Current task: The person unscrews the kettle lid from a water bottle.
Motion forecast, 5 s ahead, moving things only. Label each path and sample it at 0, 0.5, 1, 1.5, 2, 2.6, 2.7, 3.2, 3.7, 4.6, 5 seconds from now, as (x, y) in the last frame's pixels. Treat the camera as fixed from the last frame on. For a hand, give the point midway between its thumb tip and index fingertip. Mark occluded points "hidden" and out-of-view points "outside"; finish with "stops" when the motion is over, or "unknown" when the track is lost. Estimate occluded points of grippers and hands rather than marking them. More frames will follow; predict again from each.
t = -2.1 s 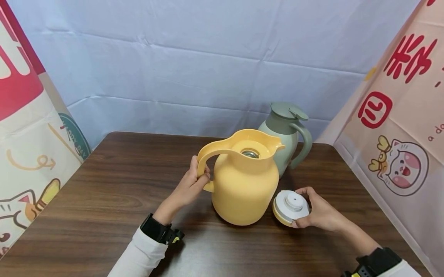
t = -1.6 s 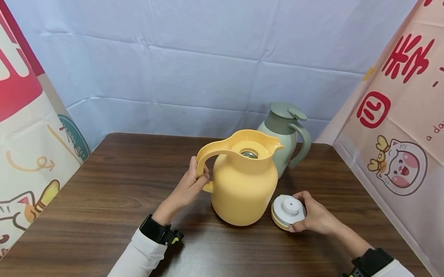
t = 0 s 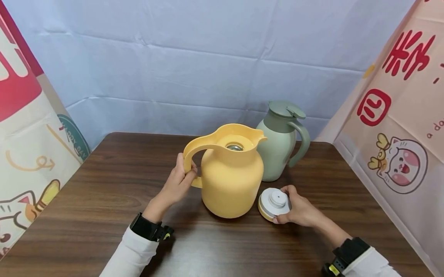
yellow thermos jug: (230, 172) (217, 165) (202, 152) (194, 141) (195, 135) (195, 128) stops
white and yellow stopper lid: (274, 205) (257, 196) (243, 184) (234, 174) (228, 163) (228, 150) stops
left hand: (199, 166) (188, 159) (174, 151) (171, 145) (174, 138) (176, 130) (175, 130) (176, 129) (176, 130) (176, 149) (178, 157)
right hand: (282, 205) (266, 196) (252, 183) (243, 174) (238, 161) (236, 152) (237, 151) (239, 151) (239, 151) (233, 152) (232, 155)

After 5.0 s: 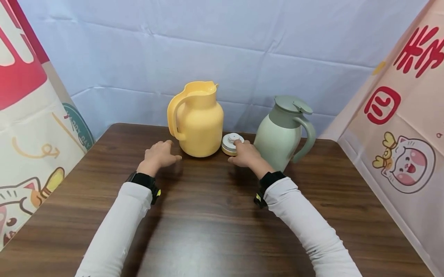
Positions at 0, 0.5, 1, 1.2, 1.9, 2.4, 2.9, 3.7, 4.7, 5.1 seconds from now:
left hand: (182, 150) (188, 157) (197, 163) (202, 166) (214, 168) (226, 172) (234, 175) (243, 177) (248, 176) (247, 176)
right hand: (236, 150) (240, 160) (249, 162) (253, 163) (273, 160) (294, 151) (314, 142) (305, 136) (310, 144) (310, 144)

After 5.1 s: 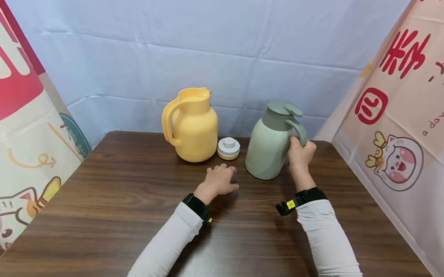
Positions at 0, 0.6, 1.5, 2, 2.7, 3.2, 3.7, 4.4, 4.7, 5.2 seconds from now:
green thermos jug: (270, 144) (267, 149) (262, 157) (255, 162) (234, 171) (227, 174) stops
green jug lid with lever: (282, 107) (281, 112) (275, 118) (267, 123) (242, 131) (234, 133) stops
left hand: (242, 179) (237, 180) (224, 184) (217, 185) (204, 187) (195, 189) (195, 190) (195, 184) (198, 173) (203, 160)
right hand: (302, 145) (300, 150) (296, 157) (292, 162) (273, 172) (267, 172) stops

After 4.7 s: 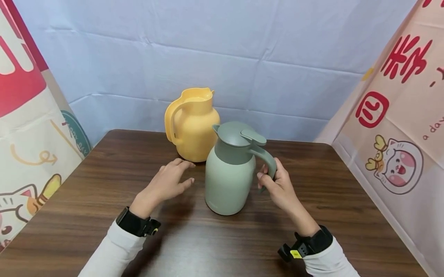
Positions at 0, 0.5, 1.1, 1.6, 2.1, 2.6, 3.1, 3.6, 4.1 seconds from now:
left hand: (200, 173) (205, 160) (220, 143) (241, 139) (254, 138) (261, 139) (262, 139) (263, 132) (261, 130)

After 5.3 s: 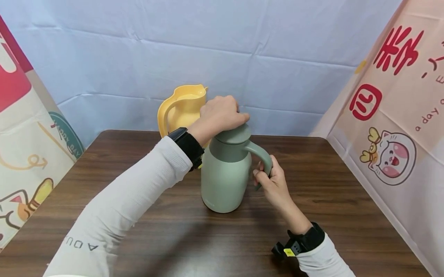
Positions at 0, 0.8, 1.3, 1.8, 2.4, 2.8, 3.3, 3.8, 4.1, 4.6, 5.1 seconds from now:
left hand: (244, 119) (234, 115) (240, 113) (227, 116) (211, 121) (207, 125) (211, 132) (215, 143) (216, 144) (217, 147) (221, 148)

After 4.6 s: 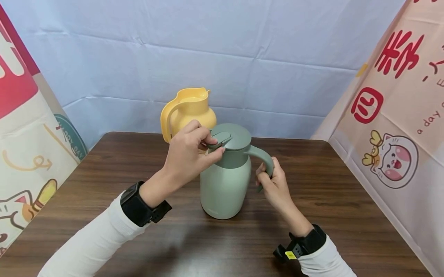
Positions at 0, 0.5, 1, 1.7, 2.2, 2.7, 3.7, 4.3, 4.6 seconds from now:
left hand: (221, 149) (224, 150) (237, 152) (233, 153) (242, 155) (247, 152) (261, 145) (263, 143) (259, 143)

